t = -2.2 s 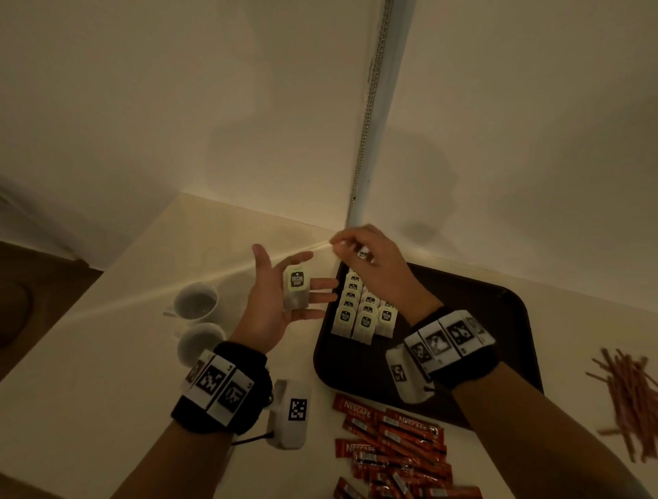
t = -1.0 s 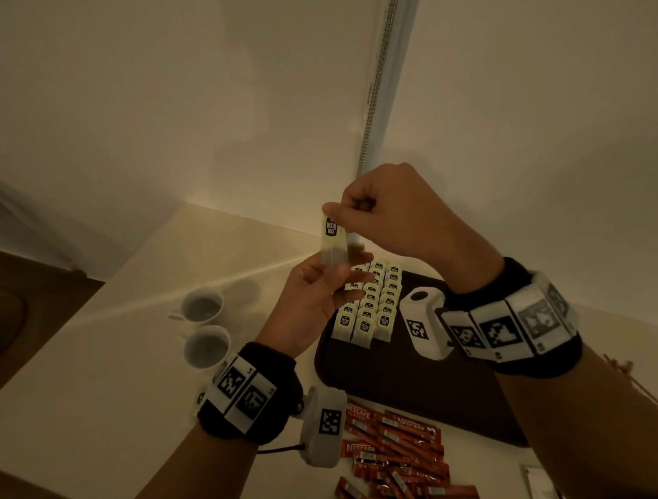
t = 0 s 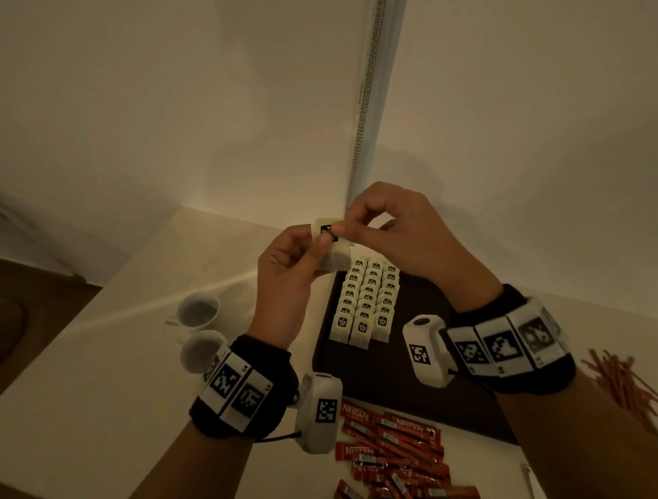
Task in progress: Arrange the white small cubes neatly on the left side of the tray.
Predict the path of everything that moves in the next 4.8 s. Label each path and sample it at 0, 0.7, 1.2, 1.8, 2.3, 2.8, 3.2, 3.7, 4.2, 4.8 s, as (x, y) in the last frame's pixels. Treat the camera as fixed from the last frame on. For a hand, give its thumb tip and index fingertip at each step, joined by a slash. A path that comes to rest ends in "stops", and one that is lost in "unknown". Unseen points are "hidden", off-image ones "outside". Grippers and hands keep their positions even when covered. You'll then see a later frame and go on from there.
white tea bag with dark label: (331, 243) (329, 237) (333, 227) (381, 337) stops
white tea bag with dark label: hidden hidden hidden hidden (214, 414) (214, 414) (214, 414) (215, 407) (262, 323) (324, 256)
white tea bag with dark label: hidden hidden hidden (219, 458) (219, 458) (219, 458) (219, 458) (218, 455) (216, 353) (294, 282)
left hand: (327, 238)/(335, 230) (322, 236)/(331, 226) (334, 247)/(345, 238) (261, 378)/(267, 371) (210, 440)/(221, 430) (191, 414)/(193, 403) (213, 436)/(189, 421) (207, 462)/(201, 460) (242, 348)/(239, 324) (318, 264)/(330, 255)
right hand: (332, 223)/(344, 224) (323, 220)/(322, 206) (335, 205)/(335, 207) (386, 328)/(384, 325) (389, 328)/(390, 326) (326, 356)/(327, 348) (224, 455)/(228, 400) (218, 421)/(220, 413) (266, 307)/(260, 301) (308, 221)/(341, 240)

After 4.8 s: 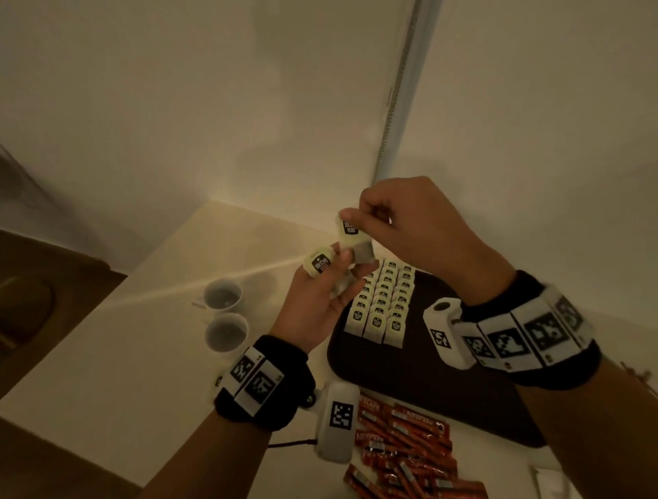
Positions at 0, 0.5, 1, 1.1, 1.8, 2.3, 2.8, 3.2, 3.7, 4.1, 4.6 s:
white tea bag with dark label: (355, 238) (371, 231) (366, 231) (367, 229) (360, 226) (364, 299) (356, 326) stops
white tea bag with dark label: (322, 264) (329, 254) (337, 258) (336, 256) (329, 260) (289, 285) (278, 287) (296, 295) (328, 274) (342, 231) (351, 225)
left hand: (347, 248)/(357, 242) (363, 248)/(365, 240) (369, 250)/(374, 240) (367, 248)/(371, 237) (360, 251)/(362, 241) (272, 255)/(297, 258) (236, 264)/(293, 265) (261, 266)/(315, 282) (294, 244)/(340, 258) (339, 250)/(346, 245) (346, 248)/(359, 245)
right hand: (341, 207)/(369, 227) (354, 220)/(356, 217) (350, 205)/(371, 216) (352, 202)/(370, 215) (358, 211)/(357, 206) (371, 292)/(365, 289) (366, 320)/(366, 319) (358, 302)/(363, 299) (324, 266)/(326, 250) (344, 213)/(351, 213) (350, 200)/(353, 202)

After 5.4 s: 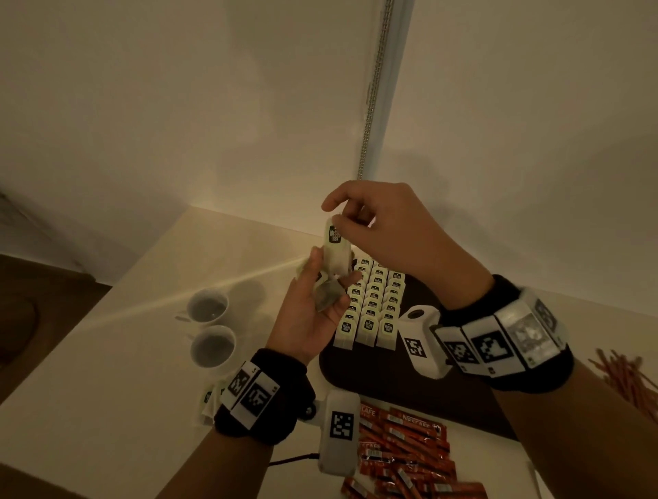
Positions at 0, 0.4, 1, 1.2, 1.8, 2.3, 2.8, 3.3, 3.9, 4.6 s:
white tea bag with dark label: (337, 245) (344, 241) (361, 254) (374, 315) (365, 337) stops
white tea bag with dark label: (323, 286) (319, 276) (318, 293) (282, 295) (274, 300) (306, 284) (323, 231) (344, 236) (352, 237) (378, 262)
left hand: (319, 251)/(341, 248) (348, 265)/(352, 255) (312, 259)/(334, 262) (250, 263)/(300, 267) (238, 272)/(291, 275) (272, 246)/(320, 252) (337, 245)/(342, 227) (358, 256)/(366, 248) (352, 261)/(360, 246) (327, 304)/(328, 286)
right hand: (335, 216)/(324, 206) (348, 218)/(336, 206) (366, 239)/(358, 231) (377, 301)/(369, 297) (370, 326)/(369, 325) (304, 276)/(302, 267) (321, 206)/(316, 206) (334, 204)/(330, 204) (345, 204)/(339, 207) (387, 247)/(381, 245)

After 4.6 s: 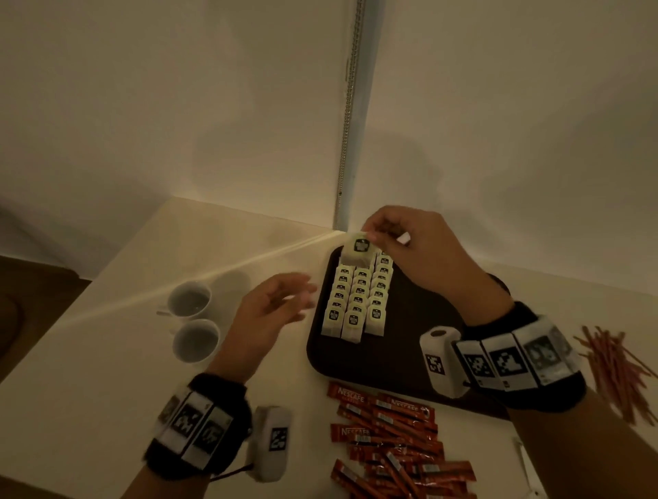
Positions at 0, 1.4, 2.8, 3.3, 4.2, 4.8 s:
white tea bag with dark label: (358, 250) (371, 331) stops
white tea bag with dark label: hidden (213, 391) (297, 261) (315, 216) (315, 203) (307, 208)
white tea bag with dark label: hidden hidden (257, 283) (274, 249) (273, 240) (270, 242)
left hand: (307, 295)/(309, 276) (200, 400)/(173, 389) (264, 250)/(281, 262) (301, 227)/(308, 219) (298, 211)/(307, 204) (297, 214)/(303, 209)
right hand: (368, 233)/(361, 232) (313, 394)/(308, 395) (299, 247)/(297, 245) (296, 194)/(317, 202) (313, 178)/(320, 184) (316, 221)/(307, 160)

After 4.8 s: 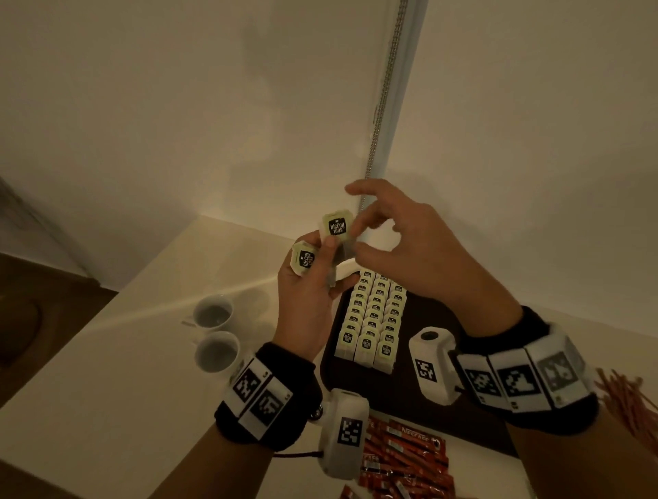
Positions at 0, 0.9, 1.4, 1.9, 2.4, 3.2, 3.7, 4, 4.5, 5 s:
white tea bag with dark label: (338, 233) (354, 233) (356, 251) (347, 364) (344, 352) stops
white tea bag with dark label: (305, 259) (323, 271) (328, 283) (273, 295) (275, 301) (339, 286) (350, 246) (355, 247) (365, 252) (374, 276)
white tea bag with dark label: hidden hidden hidden hidden hidden (318, 288) (320, 266) (333, 276) (333, 279) (315, 303)
left hand: (331, 237)/(337, 233) (356, 255)/(361, 247) (347, 265)/(361, 262) (243, 265)/(293, 268) (237, 275)/(294, 276) (308, 252)/(354, 270) (354, 264)/(346, 243) (364, 264)/(372, 258) (356, 267)/(361, 260) (306, 268)/(330, 273)
right hand: (350, 243)/(345, 191) (349, 222)/(350, 216) (361, 229)/(355, 228) (355, 353)/(349, 347) (351, 342)/(351, 339) (336, 278)/(336, 261) (345, 223)/(346, 221) (345, 215)/(365, 233) (358, 223)/(359, 229) (379, 257)/(373, 253)

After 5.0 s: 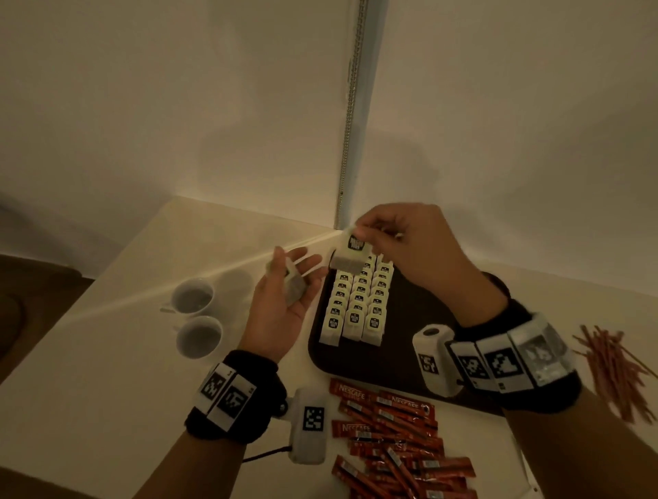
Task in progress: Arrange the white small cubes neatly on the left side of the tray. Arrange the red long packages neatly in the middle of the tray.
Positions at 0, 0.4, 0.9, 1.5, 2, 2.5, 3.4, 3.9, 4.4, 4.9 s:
white tea bag with dark label: (352, 250) (356, 345) (353, 333) stops
white tea bag with dark label: (293, 282) (264, 279) (264, 284) (306, 239) (326, 202) (327, 212) (381, 345) (372, 342) stops
left hand: (280, 246)/(307, 249) (243, 245)/(280, 250) (231, 250)/(288, 254) (294, 208)/(320, 210) (343, 226)/(360, 215) (335, 233)/(345, 224) (227, 409)/(237, 404) (214, 420)/(226, 416) (212, 422)/(226, 418) (217, 455)/(230, 453)
right hand: (358, 229)/(351, 225) (360, 334)/(356, 329) (359, 322)/(357, 320) (303, 218)/(303, 217) (310, 166)/(298, 162) (318, 183)/(313, 182) (385, 334)/(381, 330) (379, 331)/(378, 330) (376, 339)/(379, 331) (379, 452)/(396, 394)

